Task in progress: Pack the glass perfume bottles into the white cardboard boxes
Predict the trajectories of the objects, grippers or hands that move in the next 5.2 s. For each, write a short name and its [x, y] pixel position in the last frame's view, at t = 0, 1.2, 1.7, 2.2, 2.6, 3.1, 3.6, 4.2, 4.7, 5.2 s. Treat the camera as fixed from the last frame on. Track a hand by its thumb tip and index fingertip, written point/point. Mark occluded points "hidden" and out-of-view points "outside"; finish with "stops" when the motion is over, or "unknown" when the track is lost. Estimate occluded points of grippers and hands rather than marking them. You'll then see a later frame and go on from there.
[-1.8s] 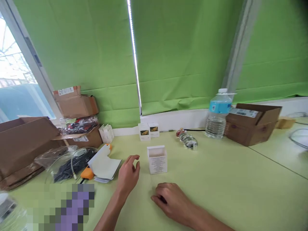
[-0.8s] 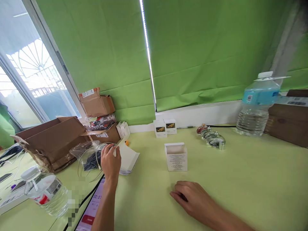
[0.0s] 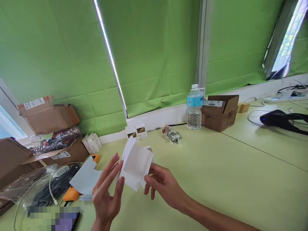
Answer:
white printed perfume box: [141, 161] [141, 161] [141, 161] [141, 161] [155, 172] stops
white folded cardboard insert: [136, 164] [145, 183] [151, 165] [155, 151] [155, 151] [154, 154] [153, 154] [151, 156] stops
left hand: [123, 178]/[123, 165] [146, 192]/[147, 181] [133, 170]/[130, 161] [141, 171]/[140, 162] [145, 173]/[141, 163] [145, 173]/[136, 161] [145, 173]/[141, 162] [145, 173]/[146, 167] [146, 174]/[140, 163] [146, 174]/[140, 161]
right hand: [146, 177]/[139, 169] [151, 190]/[150, 181] [156, 163]/[153, 160] [161, 150]/[158, 145] [161, 150]/[158, 144] [160, 152]/[157, 149] [162, 149]/[158, 140] [161, 152]/[157, 152] [162, 153]/[155, 142] [161, 153]/[155, 151]

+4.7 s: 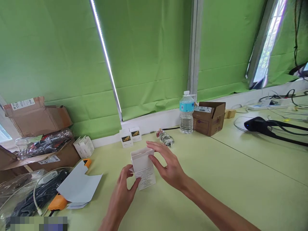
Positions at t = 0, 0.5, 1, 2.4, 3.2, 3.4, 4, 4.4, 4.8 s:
white printed perfume box: [145, 177] [145, 177] [144, 177] [138, 158] stops
round glass perfume bottle: [168, 141] [168, 141] [168, 141] [168, 141] [169, 141] [168, 141] [168, 154] [163, 165] [156, 173]
left hand: [138, 178]/[133, 167] [138, 179]/[132, 165] [138, 177]/[128, 161] [138, 171]/[130, 161] [141, 172]/[135, 181] [141, 172]/[135, 182] [141, 173]/[137, 182] [143, 175]/[140, 183] [154, 179]/[149, 168]
right hand: [153, 157]/[147, 146] [153, 157]/[147, 155] [149, 164]/[146, 165] [160, 163]/[164, 170] [170, 146]/[170, 138] [170, 143]/[171, 139] [171, 156]/[171, 152] [169, 167]/[166, 161] [161, 176]/[157, 168]

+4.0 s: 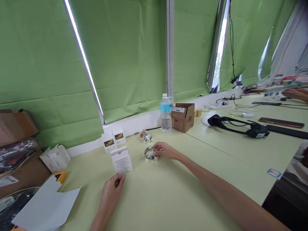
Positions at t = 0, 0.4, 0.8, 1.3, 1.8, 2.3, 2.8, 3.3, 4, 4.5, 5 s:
round glass perfume bottle: [151, 153] [147, 164] [139, 174] [135, 176] [135, 176] [134, 177] [132, 178] [132, 178] [133, 178] [134, 176] [132, 178]
left hand: [126, 177]/[122, 186] [128, 178]/[125, 188] [138, 180]/[134, 170] [136, 180]/[134, 176] stops
right hand: [154, 154]/[153, 150] [152, 166]/[150, 160] [145, 176]/[141, 169] [155, 171]/[153, 168] [152, 172]/[153, 174] [136, 166]/[132, 165] [138, 170]/[133, 168] [141, 171]/[133, 167] [139, 168]/[133, 164] [150, 160]/[145, 154] [139, 175]/[131, 166]

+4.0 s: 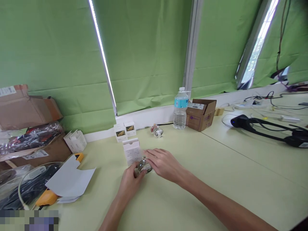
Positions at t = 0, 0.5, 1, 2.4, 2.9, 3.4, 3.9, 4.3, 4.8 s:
small silver perfume cap: hidden hidden hidden hidden hidden [168, 161] [158, 156] [145, 157] [145, 160]
right hand: [149, 160]/[143, 155] [161, 154]/[156, 148] [149, 167]/[142, 157] [145, 159]/[144, 163] [146, 160]/[143, 159] [166, 152]/[166, 154] [160, 156]/[156, 153] [146, 159]/[142, 154] [149, 170]/[143, 157]

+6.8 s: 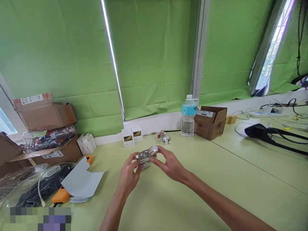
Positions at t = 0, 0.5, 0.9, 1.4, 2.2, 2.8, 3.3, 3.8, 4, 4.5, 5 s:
small silver perfume cap: [154, 150] [141, 148] [143, 152] [144, 153] hidden hidden hidden hidden hidden hidden hidden
left hand: [141, 165]/[146, 163] [140, 163]/[138, 159] [141, 162]/[139, 157] [141, 162]/[140, 156] [141, 162]/[137, 154] [139, 161]/[137, 152] [140, 159]/[141, 156] [140, 159]/[136, 154] [140, 158]/[138, 156] [139, 160]/[140, 155] [140, 162]/[140, 155]
right hand: [152, 159]/[150, 153] [145, 158]/[143, 153] [143, 159]/[143, 156] [143, 155]/[141, 155] [149, 145]/[149, 150] [151, 155]/[150, 156] [150, 153]/[148, 158] [149, 155]/[145, 151] [148, 161]/[146, 160] [147, 158]/[143, 156] [148, 157]/[144, 156]

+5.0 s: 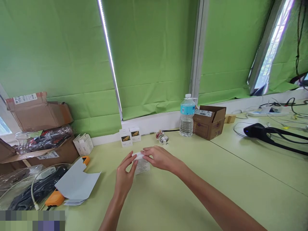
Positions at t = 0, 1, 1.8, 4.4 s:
white printed perfume box: [142, 164] [139, 163] [140, 145] [136, 137]
white open cardboard perfume box: [86, 144] [86, 144] [86, 144] [105, 140]
left hand: [137, 163]/[137, 156] [142, 170]/[130, 154] [132, 164]/[134, 166] [132, 164]/[134, 167]
right hand: [144, 158]/[141, 157] [143, 167]/[136, 153] [143, 147]/[143, 138] [107, 147]/[103, 146]

